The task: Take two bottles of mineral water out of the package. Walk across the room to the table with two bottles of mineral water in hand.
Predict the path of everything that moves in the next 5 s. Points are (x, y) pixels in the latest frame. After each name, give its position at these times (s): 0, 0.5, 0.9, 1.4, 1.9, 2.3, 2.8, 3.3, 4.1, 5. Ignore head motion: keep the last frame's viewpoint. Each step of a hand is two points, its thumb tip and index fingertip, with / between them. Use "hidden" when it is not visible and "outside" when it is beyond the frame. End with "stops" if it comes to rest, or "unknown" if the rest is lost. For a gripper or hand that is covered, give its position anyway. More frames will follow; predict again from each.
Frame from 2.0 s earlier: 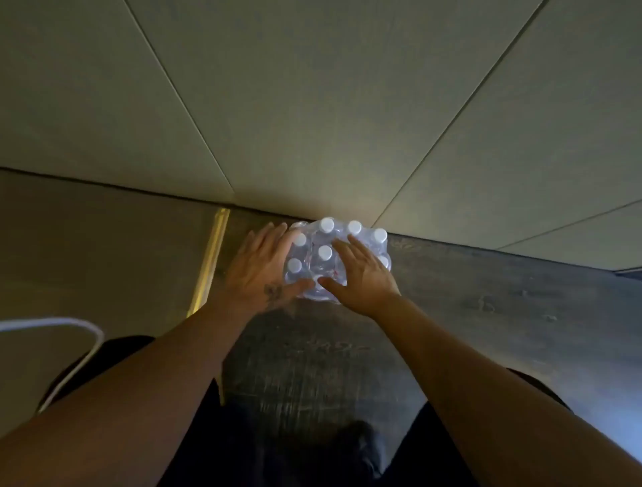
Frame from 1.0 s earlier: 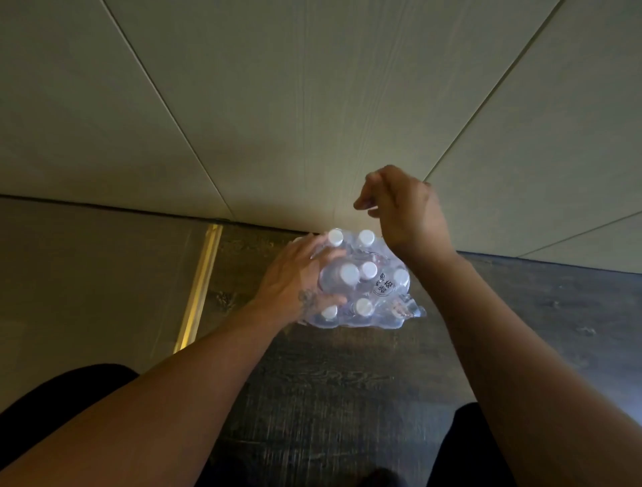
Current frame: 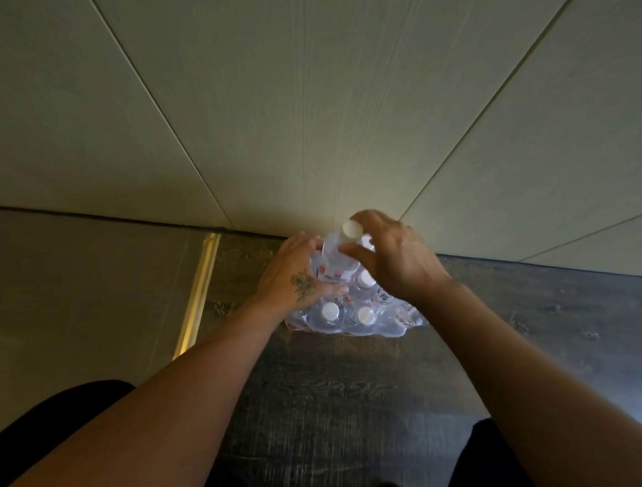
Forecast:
clear water bottle with red-white label: (341, 255) (348, 227) (331, 210) (334, 210) (346, 207) (354, 202) (353, 202) (403, 154) hidden hidden
clear water bottle with red-white label: (365, 284) (365, 284) (362, 285) (366, 281) (392, 226) (397, 214) (393, 219) (485, 228) hidden hidden
left hand: (353, 288)/(329, 245) (354, 277)/(335, 248) (353, 256)/(326, 228) (356, 259)/(332, 228) (375, 261)/(345, 208) (375, 262)/(351, 209) (372, 263)/(348, 209) (444, 251)/(388, 198) unknown
right hand: (342, 244)/(352, 226) (392, 176)/(373, 213) (355, 279)/(361, 261) (368, 266)/(376, 246) (409, 196)/(418, 179) (381, 220)/(393, 187) (357, 247)/(372, 218) (430, 293)/(437, 241) unknown

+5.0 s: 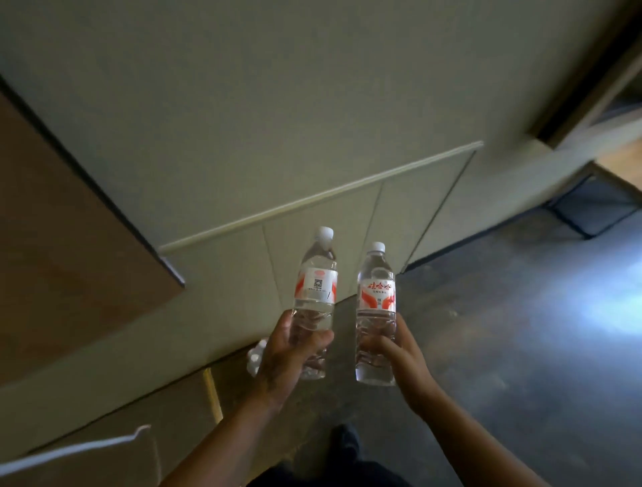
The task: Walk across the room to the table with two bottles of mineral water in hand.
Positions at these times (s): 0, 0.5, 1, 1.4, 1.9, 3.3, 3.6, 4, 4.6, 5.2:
clear water bottle with red-white label: (315, 303) (486, 396) outside outside outside outside outside outside outside outside
clear water bottle with red-white label: (376, 313) outside outside outside outside outside outside outside outside outside
left hand: (328, 334)/(316, 309) (487, 457)/(483, 418) outside outside outside outside outside outside outside outside
right hand: (366, 344)/(368, 316) outside/(563, 483) outside outside outside outside outside outside outside outside

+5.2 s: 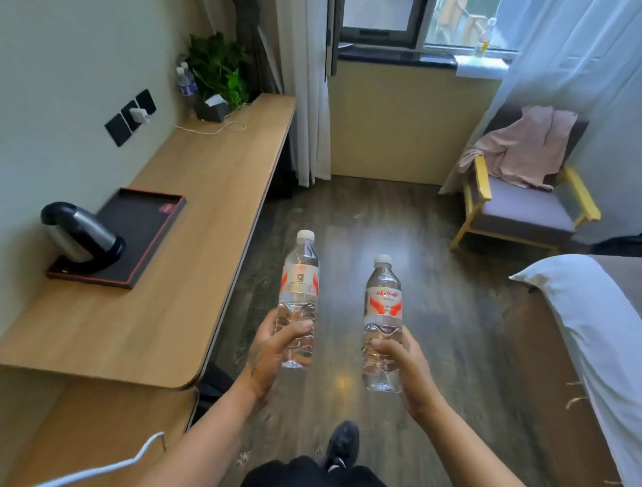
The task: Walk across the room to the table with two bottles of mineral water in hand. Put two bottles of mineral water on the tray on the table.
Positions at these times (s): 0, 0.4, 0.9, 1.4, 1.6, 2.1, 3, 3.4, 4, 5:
clear water bottle with red-white label: (299, 299) (309, 191) (307, 126) (287, 98) (256, 107) (188, 151) (131, 152) (114, 149) (91, 173) (102, 195)
clear water bottle with red-white label: (382, 322) (371, 205) (352, 135) (327, 106) (297, 106) (220, 137) (163, 142) (140, 137) (98, 156) (114, 184)
left hand: (310, 329)/(306, 310) (319, 204)/(315, 200) (313, 131)/(310, 137) (295, 102)/(290, 106) (272, 109)/(262, 119) (212, 144)/(198, 162) (154, 147)/(146, 160) (137, 144)/(126, 157) (121, 177)/(95, 177) (123, 199)/(97, 192)
right hand: (371, 350)/(371, 330) (364, 217)/(364, 216) (343, 140)/(347, 147) (325, 108)/(325, 117) (300, 111)/(295, 118) (234, 142)/(222, 148) (177, 145)/(169, 153) (154, 138)/(144, 147) (115, 167)/(97, 161) (129, 195)/(110, 187)

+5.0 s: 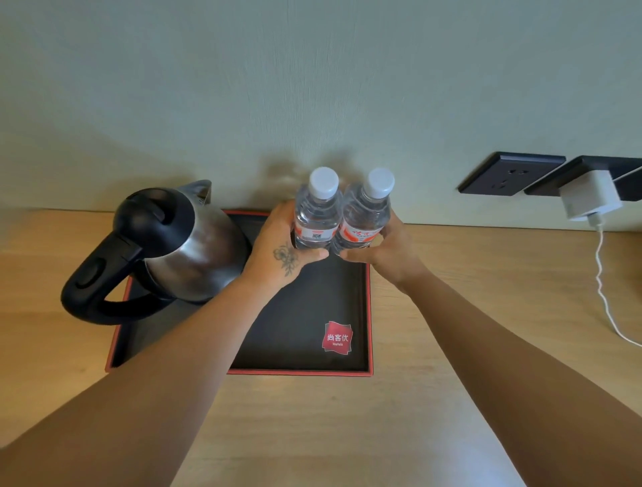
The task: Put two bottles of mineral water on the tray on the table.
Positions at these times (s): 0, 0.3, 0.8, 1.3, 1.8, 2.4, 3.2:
left hand: (327, 254)/(317, 211) (324, 248)/(302, 189) (293, 202)/(352, 188) (338, 198)/(321, 169) (346, 194)/(318, 168) (331, 206)/(320, 177) (331, 213)/(317, 174)
right hand: (343, 257)/(354, 211) (349, 253)/(368, 196) (368, 196)/(368, 175) (372, 194)/(372, 183) (370, 195)/(372, 182) (365, 202)/(374, 180) (365, 209)/(378, 173)

